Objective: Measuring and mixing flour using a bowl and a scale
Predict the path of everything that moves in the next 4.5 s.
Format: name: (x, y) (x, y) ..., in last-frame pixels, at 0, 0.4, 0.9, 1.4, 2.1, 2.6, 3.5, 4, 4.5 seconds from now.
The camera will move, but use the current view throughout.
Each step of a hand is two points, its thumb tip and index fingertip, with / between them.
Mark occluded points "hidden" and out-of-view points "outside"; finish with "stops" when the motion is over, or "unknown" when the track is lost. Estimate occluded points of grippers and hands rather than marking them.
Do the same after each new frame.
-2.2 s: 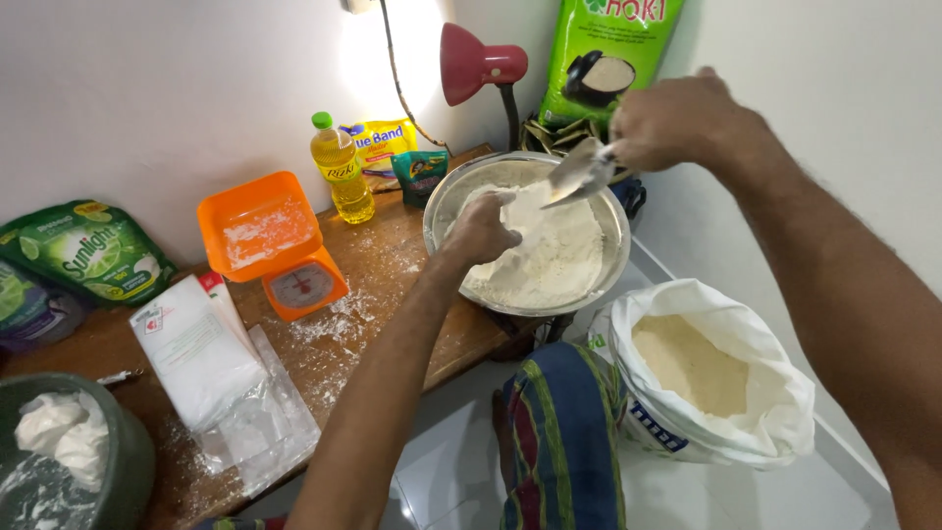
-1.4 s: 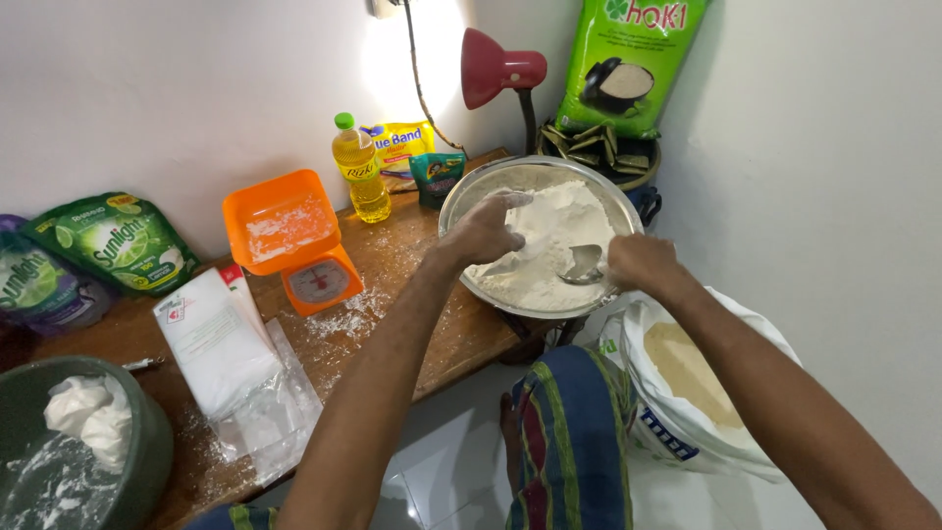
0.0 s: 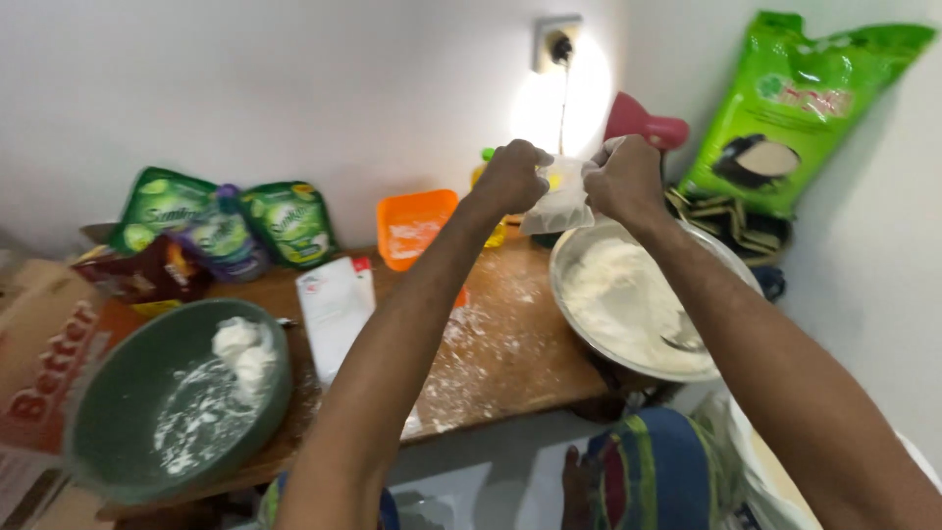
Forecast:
small clear plastic bag of flour: (559, 199) (441, 181) (420, 197) (420, 203) (411, 198) (411, 198) (426, 207) (452, 166) (613, 238)
left hand: (541, 181)/(547, 163) (430, 160)/(431, 145) (407, 180)/(410, 171) (409, 182)/(409, 173) (395, 193)/(392, 180) (364, 259)/(365, 246) (410, 196)/(404, 189) (431, 150)/(435, 142) (605, 230)/(602, 209)
right hand: (587, 168)/(584, 175) (461, 147)/(460, 157) (434, 170)/(431, 179) (428, 177)/(437, 192) (441, 179)/(461, 185) (499, 263)/(505, 266) (439, 193)/(444, 187) (473, 139)/(468, 144) (639, 212)/(636, 221)

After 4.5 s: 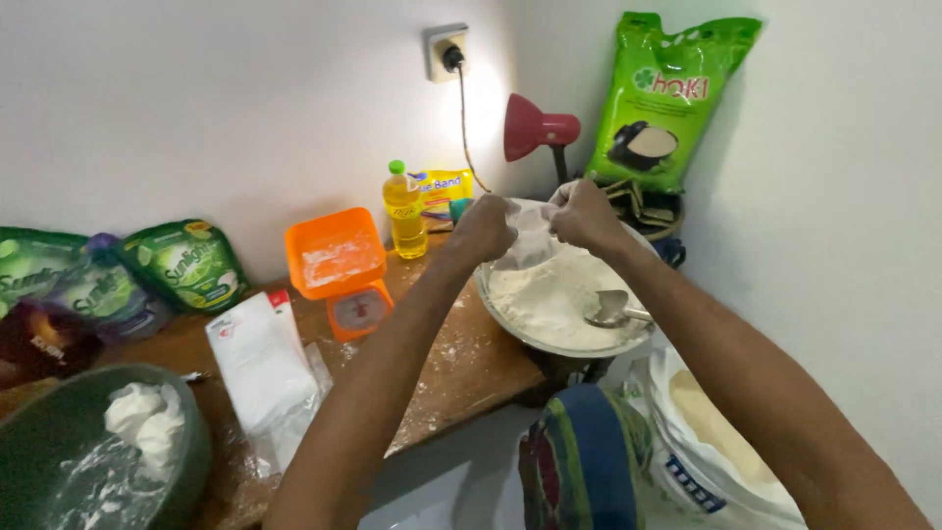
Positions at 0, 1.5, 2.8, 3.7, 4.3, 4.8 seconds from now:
metal flour scoop: (608, 308) (579, 291) (580, 255) (569, 260) (598, 261) (612, 293)
small clear plastic bag of flour: (525, 237) (535, 283) (534, 285) (536, 284) (538, 282) (543, 281)
left hand: (517, 230)/(513, 209) (531, 279)/(529, 252) (544, 283)/(531, 258) (546, 290)/(534, 269) (544, 287)/(530, 269) (543, 285)/(533, 258)
right hand: (544, 209)/(544, 218) (596, 309)/(607, 303) (615, 253)/(621, 245) (588, 249)/(614, 244) (633, 258)/(641, 251) (652, 309)/(654, 305)

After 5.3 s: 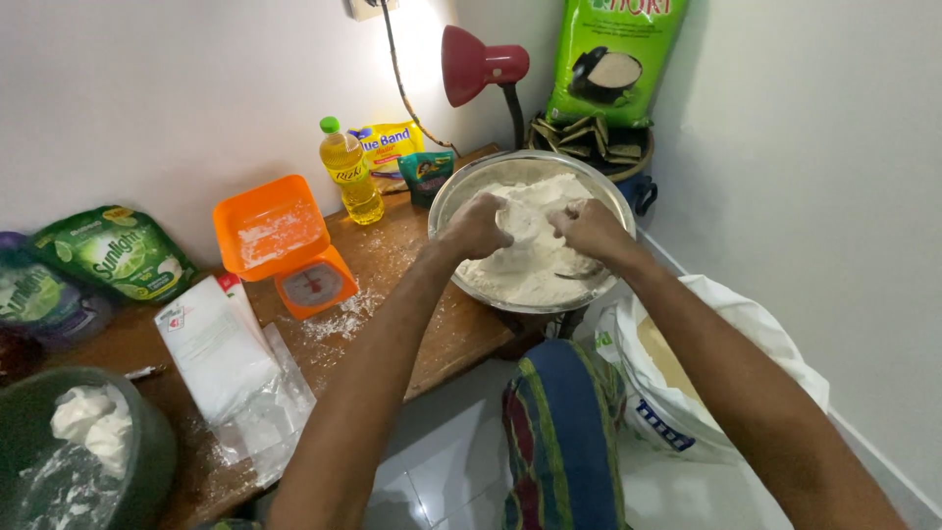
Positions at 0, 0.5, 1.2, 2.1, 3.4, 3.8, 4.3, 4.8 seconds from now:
small clear plastic bag of flour: (521, 234) (521, 227) (525, 235) (522, 215) (283, 183) (274, 181) (288, 195) (277, 195)
left hand: (516, 240)/(508, 209) (514, 233)/(507, 199) (510, 219)/(488, 220) (483, 199)/(477, 197) (225, 171)/(215, 175) (214, 169)/(202, 174) (236, 187)/(228, 190) (249, 178)/(225, 184)
right hand: (544, 221)/(559, 225) (544, 211)/(544, 212) (539, 231)/(548, 226) (551, 206)/(545, 221) (300, 142)/(300, 149) (287, 140)/(287, 145) (308, 163)/(306, 170) (273, 162)/(290, 162)

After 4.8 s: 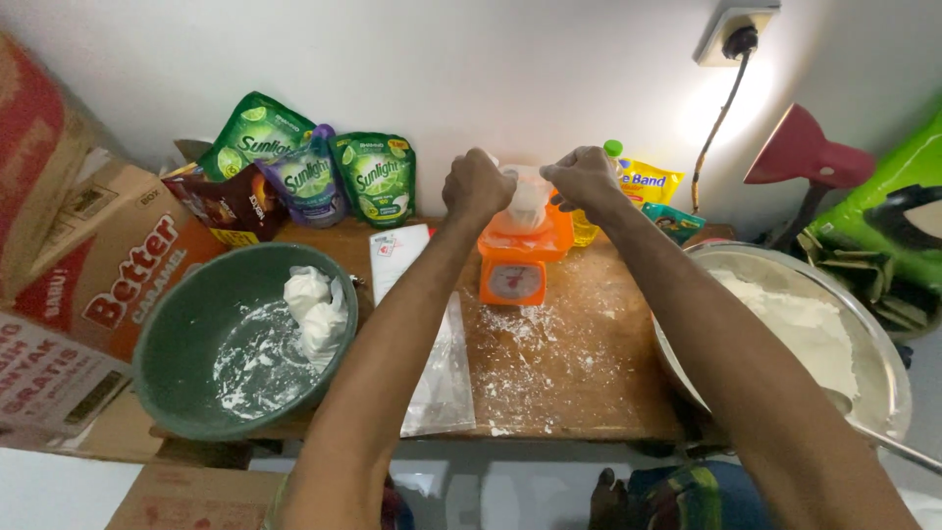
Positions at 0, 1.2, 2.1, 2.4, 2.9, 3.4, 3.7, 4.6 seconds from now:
small clear plastic bag of flour: (525, 199) (516, 206) (520, 203) (519, 204) (528, 192) (632, 189) (728, 239) (761, 357)
left hand: (515, 175)/(488, 169) (435, 303)/(431, 287) (501, 177)/(470, 166) (495, 191)/(482, 176) (507, 164)/(490, 166) (606, 148)/(603, 152) (690, 185)/(673, 185) (736, 330)/(747, 329)
right hand: (547, 171)/(555, 176) (611, 315)/(611, 314) (545, 180)/(552, 192) (546, 188)/(541, 196) (559, 174)/(549, 181) (677, 165)/(664, 169) (784, 218)/(769, 222) (789, 348)/(778, 356)

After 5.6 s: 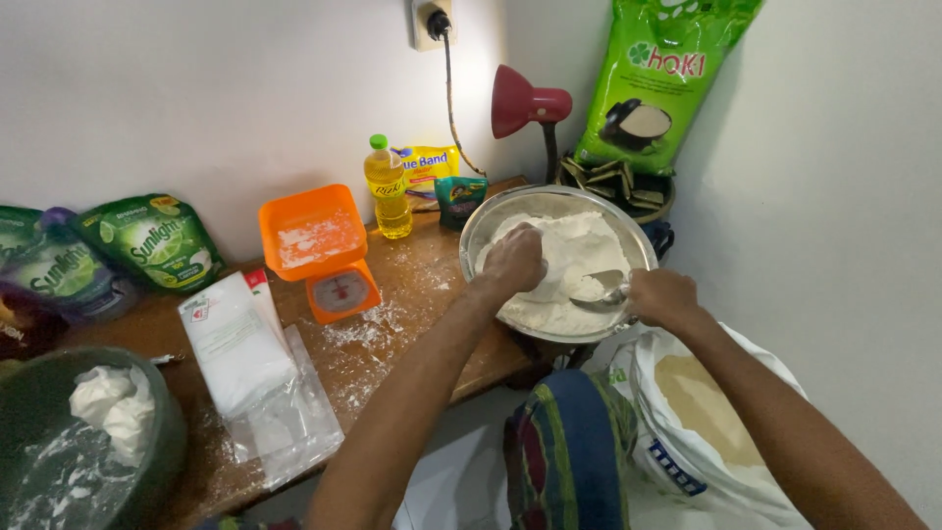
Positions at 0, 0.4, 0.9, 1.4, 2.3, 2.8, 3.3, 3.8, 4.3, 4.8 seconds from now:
metal flour scoop: (602, 291) (610, 268) (617, 281) (601, 271) (578, 242) (555, 252) (586, 215) (598, 296) stops
right hand: (631, 306)/(635, 295) (656, 278)/(652, 271) (639, 282)/(642, 277) (631, 279)/(634, 282) (617, 242)/(616, 238) (556, 199)/(571, 222) (614, 199)/(627, 220) (623, 298)/(629, 299) (566, 243)/(580, 259) (575, 253)/(575, 255)

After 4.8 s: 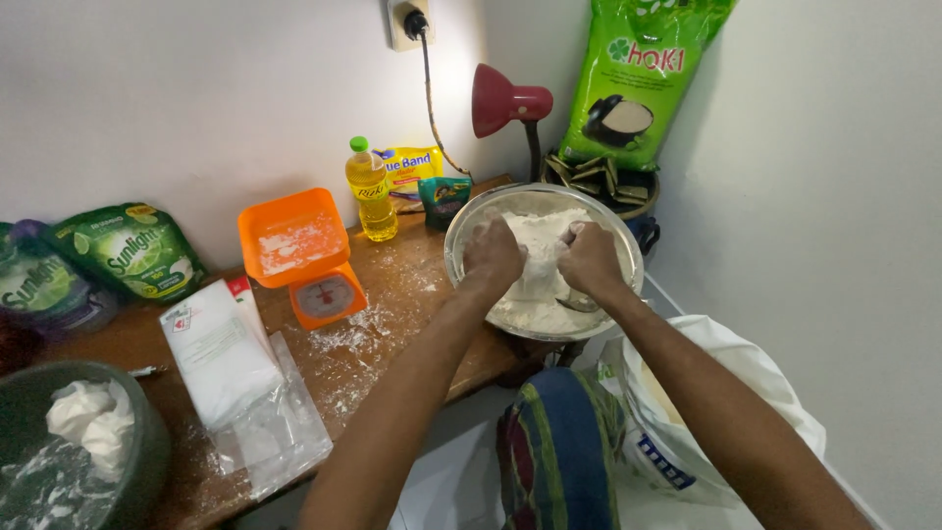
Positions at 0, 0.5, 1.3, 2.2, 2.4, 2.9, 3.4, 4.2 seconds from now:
small clear plastic bag of flour: (540, 265) (545, 255) (431, 180) (289, 213) (289, 214) (283, 210) stops
left hand: (518, 247)/(504, 234) (507, 230)/(498, 223) (391, 153)/(389, 150) (240, 195)/(233, 195) (245, 201)/(240, 202) (256, 194)/(237, 194) (241, 193)/(218, 198) (216, 242)/(205, 241)
right hand: (561, 246)/(560, 249) (576, 237)/(575, 241) (465, 154)/(462, 156) (324, 177)/(321, 182) (325, 184)/(320, 190) (311, 184)/(319, 191) (303, 175)/(328, 185) (376, 194)/(388, 196)

